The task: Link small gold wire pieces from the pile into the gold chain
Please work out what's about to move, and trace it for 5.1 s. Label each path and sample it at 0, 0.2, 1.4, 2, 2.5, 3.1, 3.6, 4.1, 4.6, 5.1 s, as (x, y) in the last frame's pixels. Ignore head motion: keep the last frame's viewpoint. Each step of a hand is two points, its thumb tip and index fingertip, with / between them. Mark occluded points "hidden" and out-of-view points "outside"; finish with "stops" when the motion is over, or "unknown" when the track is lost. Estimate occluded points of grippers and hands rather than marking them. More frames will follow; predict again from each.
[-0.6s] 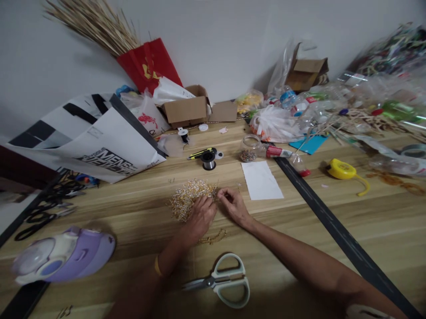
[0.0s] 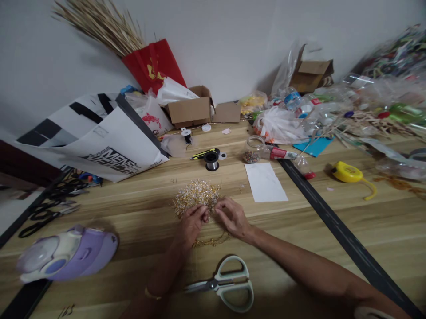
right hand: (218, 210)/(217, 213) (217, 212)/(216, 214) (215, 215)/(213, 217) (216, 215)/(213, 216) (216, 214)/(215, 216) (216, 214)/(215, 216) (214, 214)/(213, 216) (213, 215)/(212, 216) (214, 215)/(212, 214) (214, 220)/(212, 212)

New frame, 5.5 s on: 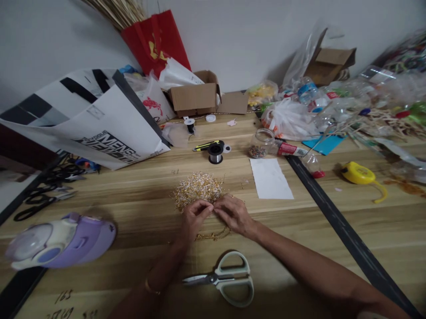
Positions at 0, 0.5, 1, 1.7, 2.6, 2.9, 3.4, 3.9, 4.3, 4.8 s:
short gold chain section: (214, 207) (213, 205) (213, 204) (224, 190) (226, 189) (226, 189) (225, 189) stops
left hand: (213, 208)/(212, 211) (212, 206)/(212, 209) (210, 205)/(209, 207) (216, 207)/(219, 209) (215, 208)/(218, 210) (213, 207)/(217, 208) (212, 207)/(216, 203) (212, 207)/(216, 207) stops
right hand: (216, 211)/(214, 211) (216, 209)/(215, 210) (219, 205)/(217, 208) (227, 190)/(228, 194) (229, 188)/(230, 192) (229, 189)/(230, 192) (227, 190)/(228, 193) (226, 191)/(225, 193) stops

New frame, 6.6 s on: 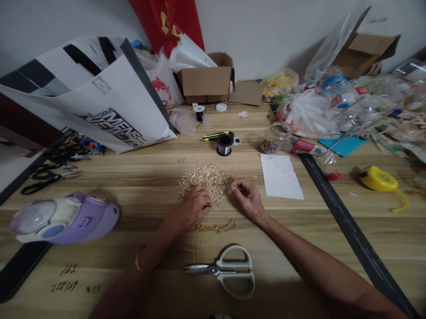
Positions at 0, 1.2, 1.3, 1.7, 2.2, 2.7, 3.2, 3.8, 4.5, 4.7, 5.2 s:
short gold chain section: (230, 186) (244, 179) (244, 179) (235, 184) (225, 195) stops
left hand: (212, 207)/(210, 212) (213, 207)/(209, 213) (214, 207)/(210, 214) (217, 210)/(215, 216) (214, 199)/(215, 202) (218, 187)/(225, 186) (218, 183)/(220, 185) (211, 180)/(212, 182) (210, 176)/(210, 179) (211, 178)/(212, 181) (211, 180)/(212, 182)
right hand: (232, 187)/(232, 191) (248, 175)/(248, 178) (247, 176)/(248, 179) (238, 185)/(237, 188) (229, 199)/(227, 200) stops

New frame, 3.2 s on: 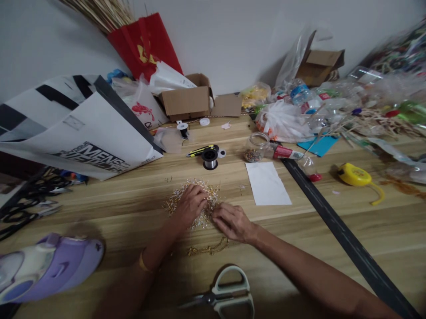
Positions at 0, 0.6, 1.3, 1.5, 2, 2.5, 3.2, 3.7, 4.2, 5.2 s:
left hand: (206, 200)/(209, 202) (199, 198)/(200, 201) (197, 195)/(198, 197) (199, 197)/(200, 199) (200, 198)/(200, 200) (202, 199)/(202, 202) (202, 201)/(202, 204) (202, 200)/(203, 203) (203, 201)/(206, 202) (202, 202)/(203, 204)

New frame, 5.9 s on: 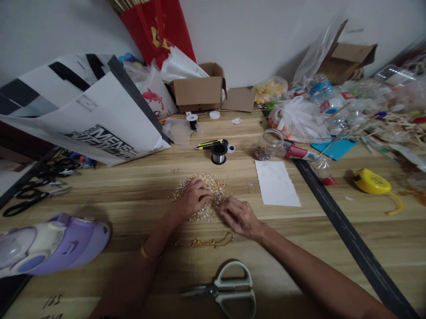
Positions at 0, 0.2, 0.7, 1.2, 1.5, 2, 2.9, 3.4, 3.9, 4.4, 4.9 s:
small gold wire piece: hidden hidden hidden hidden hidden (212, 190) (217, 205) stops
left hand: (209, 196)/(213, 199) (211, 197)/(211, 201) (211, 197)/(211, 201) (214, 195)/(213, 199) (213, 195)/(213, 198) (210, 191)/(211, 194) (218, 208)/(216, 207) stops

